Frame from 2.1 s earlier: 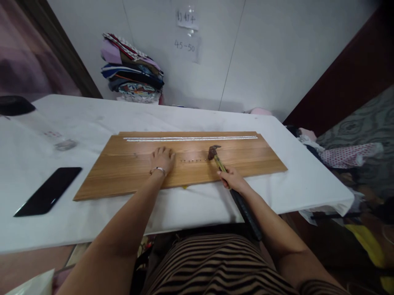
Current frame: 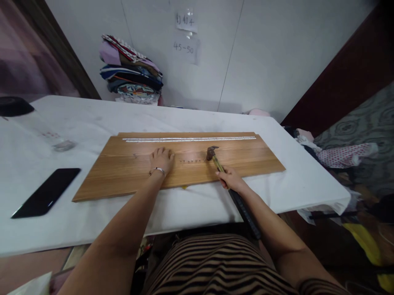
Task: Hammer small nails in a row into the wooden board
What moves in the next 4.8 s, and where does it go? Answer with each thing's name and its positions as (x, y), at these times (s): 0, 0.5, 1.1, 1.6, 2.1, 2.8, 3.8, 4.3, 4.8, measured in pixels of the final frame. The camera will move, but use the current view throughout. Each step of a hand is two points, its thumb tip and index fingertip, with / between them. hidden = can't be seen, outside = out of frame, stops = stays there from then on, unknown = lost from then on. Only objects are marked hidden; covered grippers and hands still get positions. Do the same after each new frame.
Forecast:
claw hammer with yellow and black handle: (231, 189) (231, 190) (228, 182) (182, 175) (183, 190) (186, 190) (185, 189) (184, 188) (182, 190)
left hand: (172, 154)/(171, 151) (172, 154)/(172, 152) (185, 150)/(186, 150) (195, 142)/(197, 149) (204, 156)/(203, 164) (207, 158)/(206, 165) (206, 158)/(205, 165) (205, 157)/(204, 164) (203, 158)/(201, 165)
right hand: (214, 173)/(221, 175) (215, 173)/(221, 175) (214, 164)/(218, 167) (217, 163)/(214, 159) (244, 156)/(245, 154) stops

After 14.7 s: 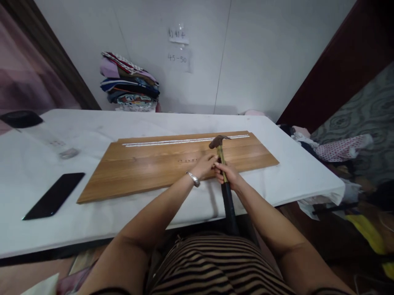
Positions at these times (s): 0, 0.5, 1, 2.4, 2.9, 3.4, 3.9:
claw hammer with yellow and black handle: (225, 183) (225, 186) (223, 184) (218, 185) (214, 185) (215, 185) (219, 186)
left hand: (218, 155)/(216, 161) (170, 157)/(166, 154) stops
right hand: (215, 162)/(217, 167) (208, 174)/(210, 170) (207, 171)/(209, 167) (200, 172)/(203, 168) (197, 173)/(199, 169) (199, 172)/(201, 168) (203, 173)/(205, 169)

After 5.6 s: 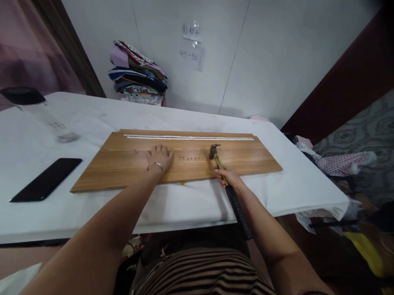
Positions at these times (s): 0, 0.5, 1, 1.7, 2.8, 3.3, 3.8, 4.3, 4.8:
claw hammer with yellow and black handle: (228, 188) (226, 187) (223, 186) (219, 186) (226, 187) (223, 186) (226, 187) (228, 188) (229, 187)
right hand: (214, 170)/(216, 168) (212, 171)/(213, 168) (209, 170)/(210, 168) (203, 171)/(205, 168) (212, 170)/(213, 168) (208, 170)/(210, 168) (211, 171)/(213, 168) (214, 171)/(214, 168) (215, 171)/(215, 168)

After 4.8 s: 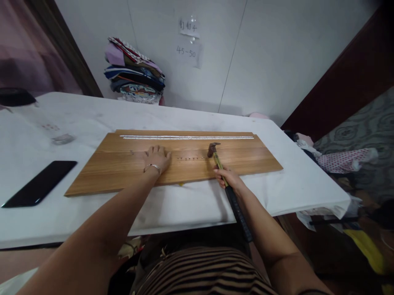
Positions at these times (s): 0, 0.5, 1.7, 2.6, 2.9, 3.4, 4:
claw hammer with yellow and black handle: (228, 188) (227, 189) (219, 186) (223, 186) (226, 187) (230, 191) (231, 191)
right hand: (213, 171)/(214, 168) (211, 172)/(211, 169) (202, 172)/(202, 170) (205, 171)/(206, 169) (209, 172)/(209, 169) (212, 173)/(212, 171) (216, 173)/(214, 171)

